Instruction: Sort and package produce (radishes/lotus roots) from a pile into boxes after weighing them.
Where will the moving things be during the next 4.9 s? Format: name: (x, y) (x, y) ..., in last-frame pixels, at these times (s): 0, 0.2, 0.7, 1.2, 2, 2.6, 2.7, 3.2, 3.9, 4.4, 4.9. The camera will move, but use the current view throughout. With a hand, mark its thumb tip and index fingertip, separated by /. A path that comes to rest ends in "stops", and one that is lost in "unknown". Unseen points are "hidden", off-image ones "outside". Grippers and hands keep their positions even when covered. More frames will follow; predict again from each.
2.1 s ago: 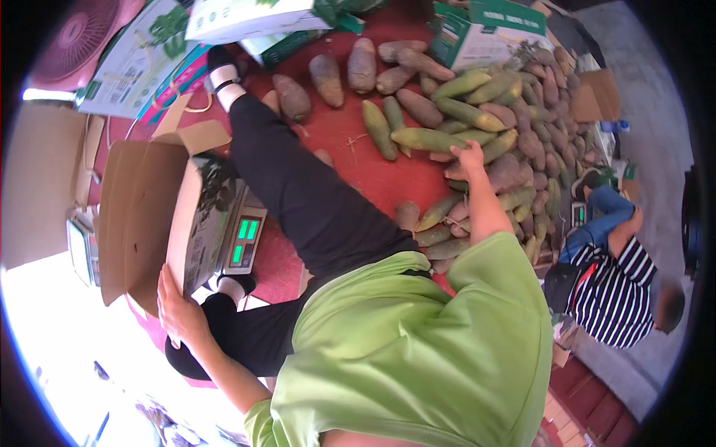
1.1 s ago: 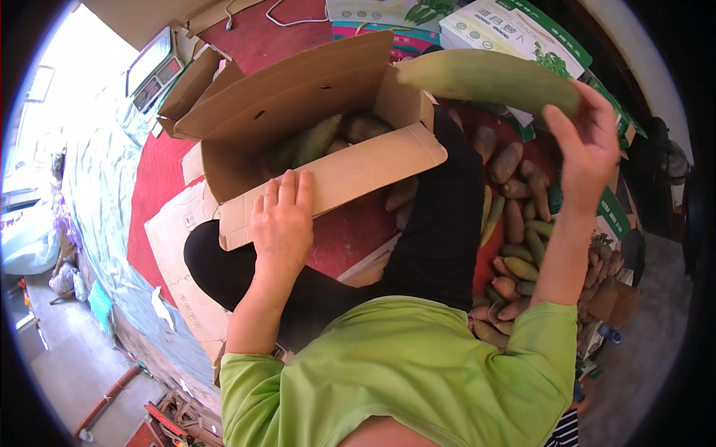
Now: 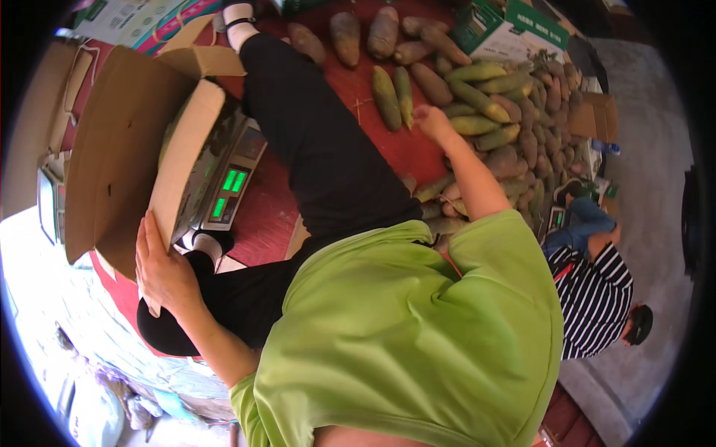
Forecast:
stout purplish-brown radish: (407, 183) (407, 183) (402, 181) (408, 144) (154, 122) (154, 130) stops
olive-green radish with thin root: (504, 193) (504, 193) (504, 193) (504, 193) (504, 193) (504, 193) (504, 193) (504, 193) (499, 190) (481, 141) (429, 47)
left hand: (160, 246)/(147, 211) (161, 237)/(149, 202) (158, 242)/(146, 208) (171, 240)/(155, 207) (166, 239)/(151, 206) (155, 238)/(144, 201) (154, 238)/(142, 200) (151, 238)/(140, 201) (152, 237)/(141, 200) (169, 233)/(156, 202) (169, 228)/(156, 204)
right hand: (412, 123)/(414, 115) (421, 171)/(425, 164) (393, 188)/(408, 174) (402, 157)/(412, 132) (155, 67)/(156, 18) (406, 189)/(411, 187) (407, 199)/(411, 196) (457, 194)/(459, 194) (466, 181)/(464, 183) (481, 150)/(485, 151) (471, 49)/(463, 60)

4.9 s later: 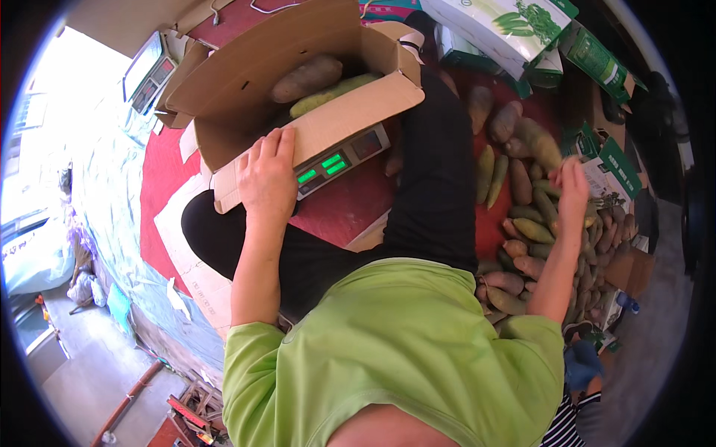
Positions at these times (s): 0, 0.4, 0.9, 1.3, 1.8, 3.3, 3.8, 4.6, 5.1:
open produce carton with brown flaps: (296, 98) (296, 98) (296, 98) (296, 98) (296, 98) (288, 79) (276, 83) (150, 130) (143, 269)
long green radish: (333, 95) (333, 95) (333, 95) (333, 95) (333, 95) (333, 95) (333, 95) (234, 189) (190, 245)
stout purplish-brown radish: (307, 78) (307, 78) (307, 78) (307, 78) (307, 78) (307, 78) (307, 78) (188, 100) (164, 237)
olive-green radish with thin root: (540, 145) (383, 25) (272, 116) (272, 116) (272, 116) (272, 116) (272, 116) (171, 145) (158, 265)
left hand: (283, 155)/(287, 128) (286, 152)/(290, 126) (280, 164)/(290, 128) (272, 164)/(283, 131) (274, 161)/(287, 128) (253, 152)/(251, 149) (257, 147)/(250, 145) (132, 209)/(132, 209) (146, 322)/(146, 324)
right hand: (568, 160)/(559, 166) outside (477, 75)/(471, 66) (469, 223)/(469, 220) (446, 235)/(446, 233) (478, 83)/(476, 74) (325, 15)/outside (151, 42)/(161, 29) (134, 217)/(138, 205)

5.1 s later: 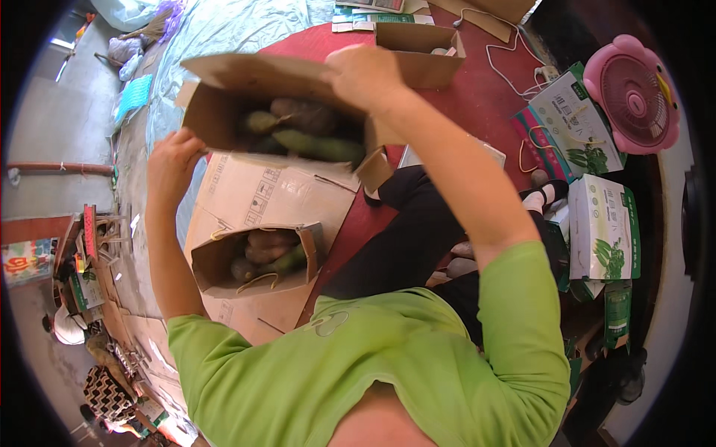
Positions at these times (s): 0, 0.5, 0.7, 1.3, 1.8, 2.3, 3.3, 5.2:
open produce carton with brown flaps: (285, 117) (259, 208) (254, 208) (247, 212) (253, 224) (260, 239) (258, 228) (258, 228)
open produce carton with yellow cord handles: (255, 260) (255, 260) (255, 260) (251, 281) (244, 291) (237, 304) hidden hidden
long green radish: (319, 146) (286, 211) (286, 211) (286, 212) (285, 230) (278, 239) hidden hidden
stout purplish-brown radish: (304, 114) (270, 192) (270, 193) (270, 194) (274, 208) hidden hidden hidden
olive-green radish with thin root: (261, 122) (245, 220) (245, 222) (243, 225) (242, 224) (245, 226) hidden hidden
left hand: (202, 150)/(199, 152) (210, 251)/(209, 247) (188, 268)/(172, 259) (261, 296)/(257, 303) (251, 309)/(244, 302) (245, 295)/(248, 293) (469, 210)/(484, 200) (545, 293)/(555, 292)
right hand: (326, 75)/(337, 72) (296, 172)/(298, 168) (318, 177)/(321, 176) (318, 233)/(311, 225) (302, 266)/(305, 266) (296, 285)/(298, 281) (561, 234)/(565, 227) (553, 241)/(561, 235)

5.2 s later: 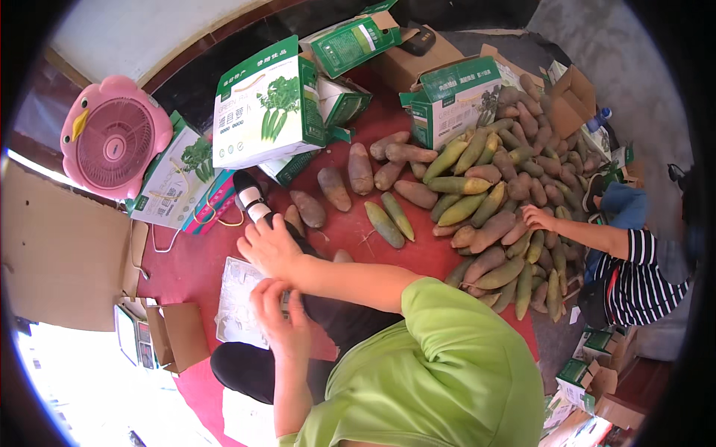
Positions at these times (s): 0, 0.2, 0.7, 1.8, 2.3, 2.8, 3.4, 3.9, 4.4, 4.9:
green and white radish gift box: (268, 106) (268, 106) (268, 106) (268, 106) (266, 112) (273, 123) (269, 134) (158, 277) (205, 308) (213, 306)
left hand: (287, 293)/(281, 283) (286, 276)/(277, 265) (309, 263)/(303, 249) (315, 259)/(307, 247) (317, 257)/(310, 248) (319, 252)/(313, 243) (280, 276)/(266, 261) (178, 358)/(143, 368) (205, 362)/(196, 358) (221, 353)/(218, 349)
right hand: (254, 256)/(248, 243) (261, 249)/(259, 235) (282, 238)/(275, 221) (317, 84)/(316, 88) (313, 75)/(312, 80) (310, 105)/(317, 107) (299, 112)/(293, 89) (181, 248)/(161, 235) (242, 260)/(227, 255) (240, 246)/(233, 237)

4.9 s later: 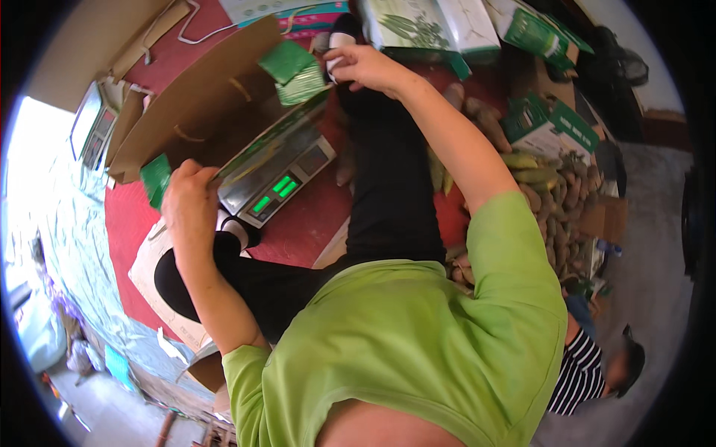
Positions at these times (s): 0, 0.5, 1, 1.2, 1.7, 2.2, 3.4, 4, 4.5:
green and white radish gift box: (229, 117) (223, 132) stops
thick green radish: (435, 170) (435, 170) (435, 170) (435, 170) (435, 170) (415, 156) (215, 68) hidden hidden
slender green radish: (447, 181) (447, 181) (447, 181) (447, 181) (447, 181) (447, 181) (447, 181) (447, 181) (448, 166)
left hand: (216, 181)/(215, 174) (205, 187)/(202, 180) (199, 179)/(192, 176) (194, 181)/(188, 177) (195, 188)/(189, 183) (199, 192)/(194, 185) (211, 198)/(215, 178) (214, 191)/(216, 176) (210, 186)/(211, 172)
right hand: (333, 73)/(326, 60) (424, 167)/(423, 163) (400, 242)/(400, 243) (413, 237)/(413, 232) (429, 183)/(441, 178) (404, 177)/(420, 168) (269, 77)/(256, 53) (234, 94)/(228, 79) (441, 192)/(446, 193)

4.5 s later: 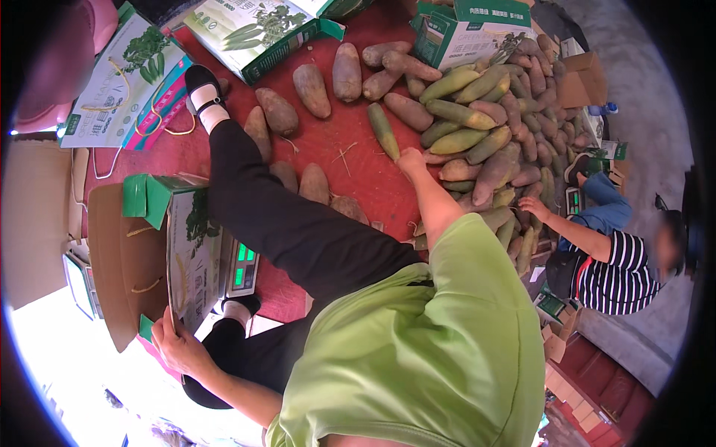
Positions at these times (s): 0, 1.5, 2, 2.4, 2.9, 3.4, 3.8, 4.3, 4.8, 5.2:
slender green radish: (383, 131) (363, 134) (110, 242) hidden hidden hidden hidden hidden hidden hidden
plump yellow-green radish: (459, 141) (459, 141) (459, 141) (459, 141) (459, 141) (459, 141) (462, 137) (455, 140) (426, 108) (174, 135)
left hand: (174, 319)/(168, 308) (184, 326)/(175, 308) (182, 324)/(173, 309) (176, 323)/(168, 310) (171, 327)/(163, 315) (170, 318)/(163, 310) (172, 324)/(165, 317) (182, 335)/(170, 313) (187, 323)/(175, 309) (187, 321)/(178, 310)
right hand: (393, 160)/(398, 156) (371, 145)/(372, 146) (149, 205)/(134, 179) (141, 258)/(130, 244) (385, 190)/(386, 187) (424, 190)/(424, 184) (439, 171)/(427, 138) (441, 160)/(434, 142) (422, 110)/(427, 93) (209, 86)/(197, 35)

